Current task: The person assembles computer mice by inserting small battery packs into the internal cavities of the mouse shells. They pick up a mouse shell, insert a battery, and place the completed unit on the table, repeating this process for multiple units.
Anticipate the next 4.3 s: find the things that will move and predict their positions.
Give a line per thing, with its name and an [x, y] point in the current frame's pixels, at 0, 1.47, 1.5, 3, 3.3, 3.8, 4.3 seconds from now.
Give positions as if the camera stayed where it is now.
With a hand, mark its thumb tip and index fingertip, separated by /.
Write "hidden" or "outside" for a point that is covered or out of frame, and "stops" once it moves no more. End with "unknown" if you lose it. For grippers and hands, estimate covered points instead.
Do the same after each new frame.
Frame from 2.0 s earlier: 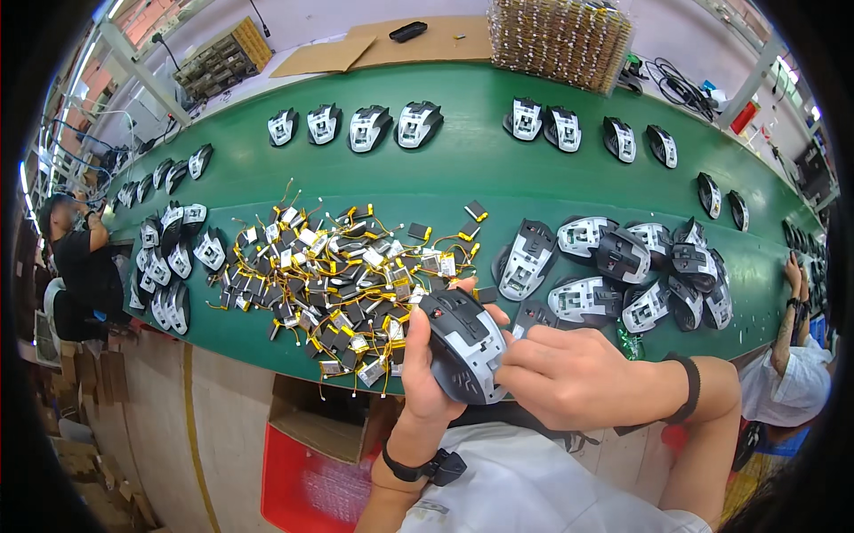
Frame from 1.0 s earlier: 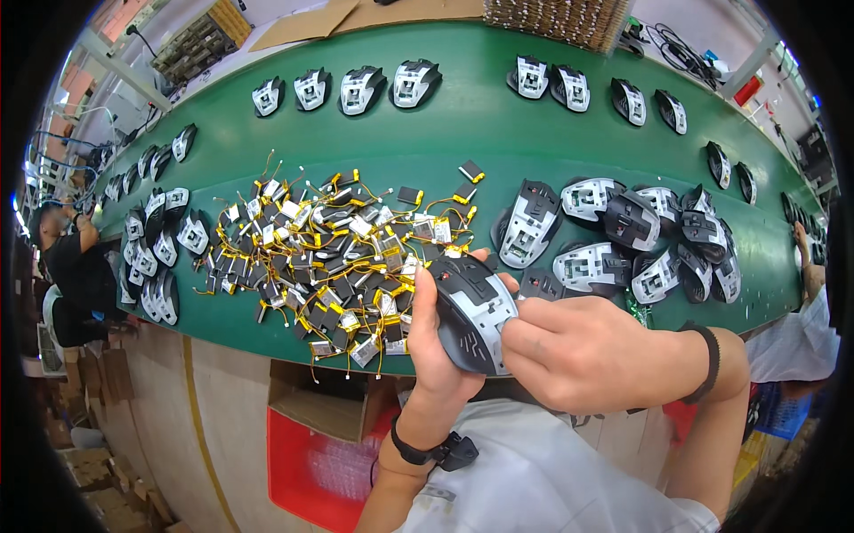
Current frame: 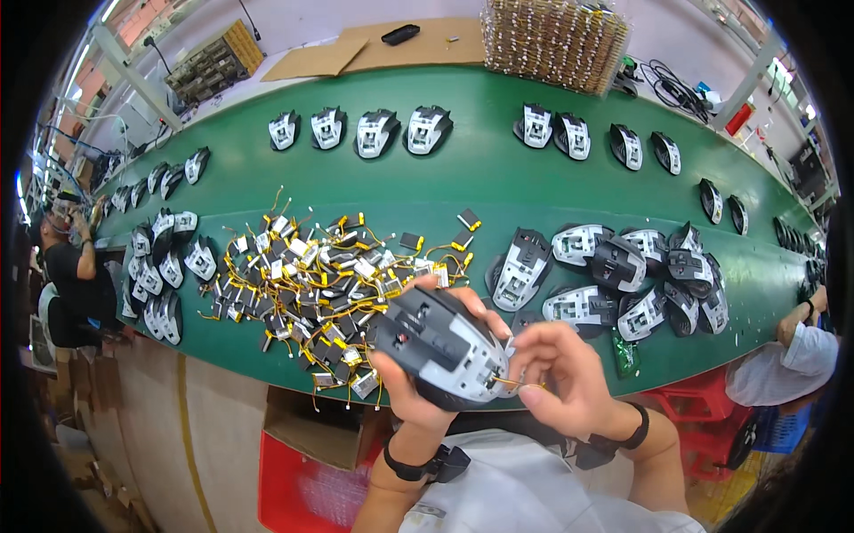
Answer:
black and silver mouse shell: [440, 349] [481, 319] [478, 321] [469, 323] [490, 325] [504, 319] [597, 284]
small battery pack with wires: [538, 382] [511, 345] [508, 355] [469, 341] [483, 347] [490, 356] hidden
left hand: [357, 355]/[433, 276] [373, 321]/[438, 270] [372, 321]/[438, 271] [379, 306]/[442, 279] [393, 305]/[464, 274] [398, 306]/[473, 270] [503, 328]/[485, 251]
right hand: [520, 388]/[515, 343] [525, 360]/[520, 328] [518, 366]/[520, 331] [495, 383]/[484, 354] [513, 386]/[498, 364] [535, 386]/[517, 374] [538, 351]/[549, 259]

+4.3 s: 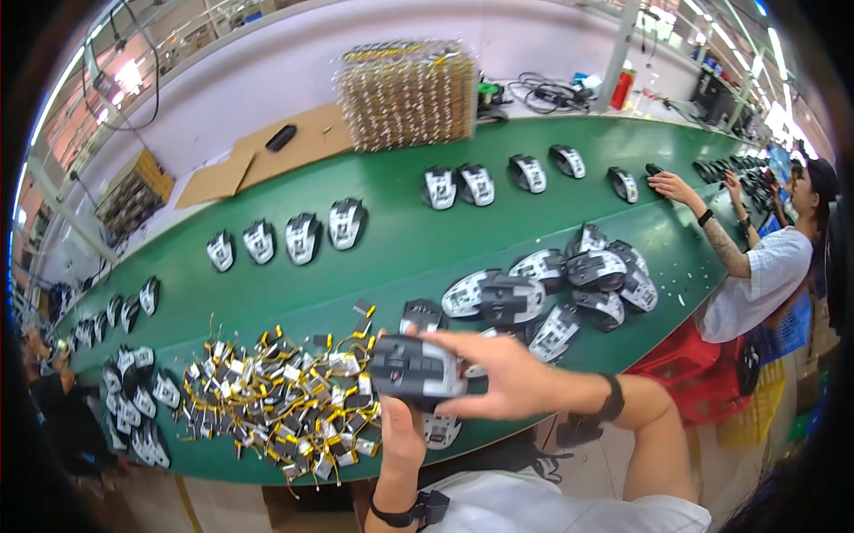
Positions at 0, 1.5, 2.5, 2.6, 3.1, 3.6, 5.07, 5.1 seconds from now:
black and silver mouse shell: [418, 369] [589, 208] stops
black and silver mouse shell: [567, 161] [377, 419] [358, 410] [375, 401] [440, 383] [381, 400] [388, 423] [389, 425]
small battery pack with wires: hidden hidden [331, 413] [358, 407] [404, 376] hidden hidden hidden
left hand: [391, 407]/[378, 338] [328, 450]/[340, 389] [293, 475]/[287, 404] [315, 485]/[298, 403] [391, 475]/[364, 385] [296, 426]/[347, 377] [309, 465]/[337, 381] [312, 471]/[336, 382]
right hand: [446, 412]/[433, 330] [361, 361]/[361, 358] [327, 402]/[330, 398] [362, 405]/[369, 399] [394, 379]/[388, 371] [413, 428]/[408, 425] [424, 444]/[422, 445] [420, 446]/[420, 454]

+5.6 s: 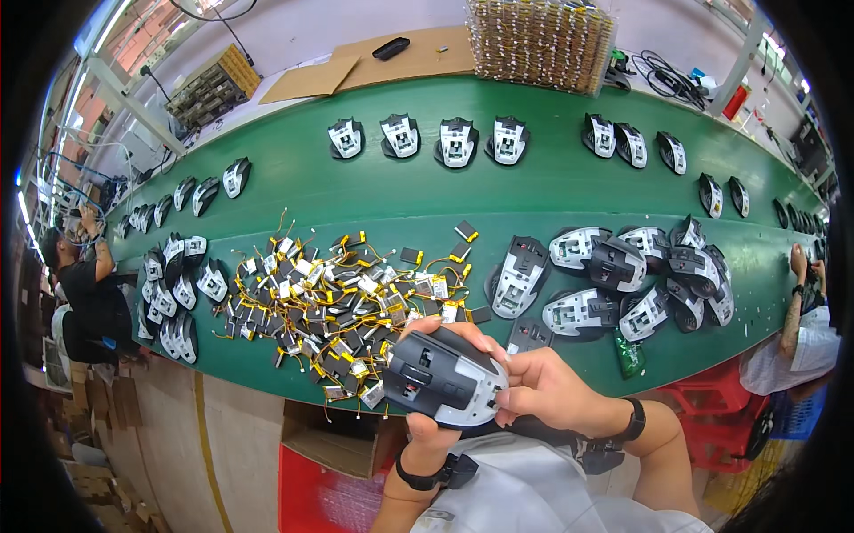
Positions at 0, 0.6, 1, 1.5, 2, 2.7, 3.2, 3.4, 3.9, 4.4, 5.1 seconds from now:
black and silver mouse shell: [446, 377] [457, 348] [448, 341] [465, 348] [471, 346] [471, 349] [463, 338] [467, 335] [525, 325] [707, 201] [719, 197]
black and silver mouse shell: [670, 152] [670, 152] [670, 152] [670, 152] [670, 152] [670, 152] [670, 152] [670, 152] [670, 152] [670, 152] [625, 98]
small battery pack with wires: hidden [533, 333] [487, 363] [494, 370] [496, 361] [497, 365] [486, 355] [490, 351] hidden hidden hidden
left hand: [408, 430]/[435, 313] [401, 353]/[453, 294] [384, 328]/[448, 293] [405, 336]/[469, 294] [408, 328]/[474, 294] [413, 331]/[475, 297] [401, 320]/[464, 293] [408, 315]/[469, 284] [516, 342]/[508, 266] [641, 470]/[700, 418] [469, 347]/[455, 290]
right hand: [493, 395]/[486, 402] [536, 352]/[528, 311] [515, 381]/[495, 363] [504, 378]/[514, 353] [516, 382]/[508, 369] [507, 376]/[515, 361] [510, 399]/[495, 372] [523, 393]/[501, 372] [528, 383]/[540, 280] [705, 204]/[717, 204] [628, 154]/[621, 123]

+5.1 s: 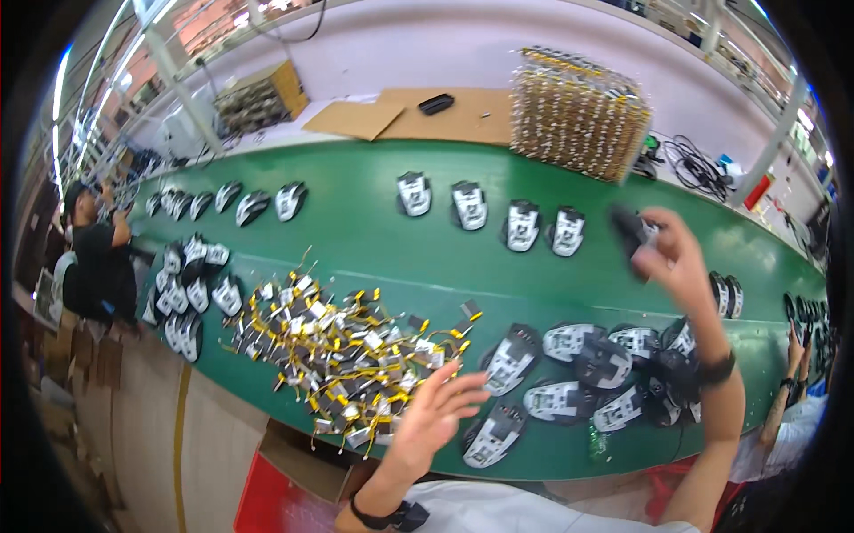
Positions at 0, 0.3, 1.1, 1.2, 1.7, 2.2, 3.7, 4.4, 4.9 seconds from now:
black and silver mouse shell: [635, 240] [393, 438] [363, 420] [369, 413] [404, 418] [385, 461] [402, 448] [423, 408] [420, 404]
small battery pack with wires: hidden hidden [421, 422] [429, 423] hidden hidden hidden [467, 409] [476, 434]
left hand: [454, 416]/[455, 361] [368, 447]/[413, 391] [317, 418]/[367, 374] [320, 410]/[371, 366] [337, 425]/[398, 358] [374, 522]/[344, 404] [360, 488]/[394, 391] [370, 398]/[431, 365] [361, 392]/[422, 356]
right hand: [640, 261]/[641, 228] [449, 377]/[450, 359] [426, 397]/[411, 390] [438, 418]/[427, 409] [461, 455]/[469, 447] [447, 455]/[458, 452] [447, 454]/[454, 459] [461, 433]/[474, 393] [484, 447]/[491, 394]

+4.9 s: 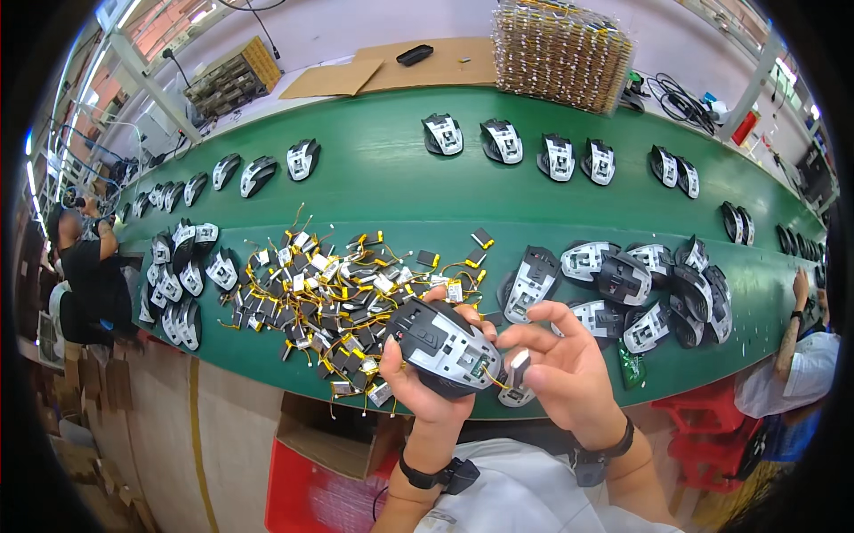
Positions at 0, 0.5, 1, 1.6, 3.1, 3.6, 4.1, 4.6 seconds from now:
black and silver mouse shell: [444, 346] [448, 342] [453, 343] [462, 347] [468, 342] [572, 282] [680, 238] [729, 214]
black and silver mouse shell: [687, 177] [687, 177] [687, 177] [687, 177] [687, 177] [687, 177] [687, 177] [762, 143]
small battery pack with wires: [518, 362] [516, 375] [489, 355] [496, 377] [489, 365] hidden hidden hidden
left hand: [379, 341]/[440, 290] [385, 335]/[443, 286] [398, 325]/[464, 295] [406, 323]/[481, 295] [408, 317]/[484, 288] [563, 294]/[567, 262] [444, 331]/[442, 297] [453, 343]/[451, 308]
right hand: [531, 375]/[525, 315] [514, 386]/[528, 358] [519, 380]/[500, 362] [511, 399]/[515, 379] [537, 390]/[525, 360] [574, 332]/[586, 228] [704, 210]/[714, 209] [683, 182]/[689, 165]

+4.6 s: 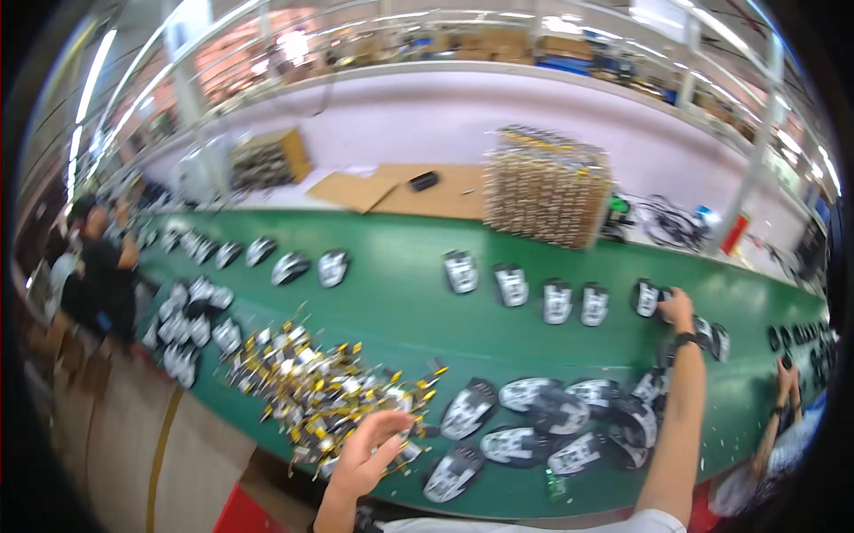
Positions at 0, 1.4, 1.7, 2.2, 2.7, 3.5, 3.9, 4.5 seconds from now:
black and silver mouse shell: [666, 302] [325, 470] [320, 464] [315, 436] [341, 440] [363, 447] [375, 448] [369, 442]
small battery pack with wires: hidden hidden [347, 353] hidden hidden hidden hidden [433, 501]
left hand: [396, 442]/[400, 416] [344, 475]/[365, 434] [338, 468]/[358, 429] [305, 433]/[354, 395] [331, 443]/[380, 403] [344, 434]/[402, 416] [351, 425]/[405, 418] [343, 426]/[396, 412]
right hand: [662, 305]/[672, 286] [341, 351]/[343, 343] [347, 343]/[349, 339] [389, 453]/[389, 447] [413, 464]/[416, 457] [431, 481]/[419, 469] [433, 488]/[429, 477] [438, 494]/[416, 474]

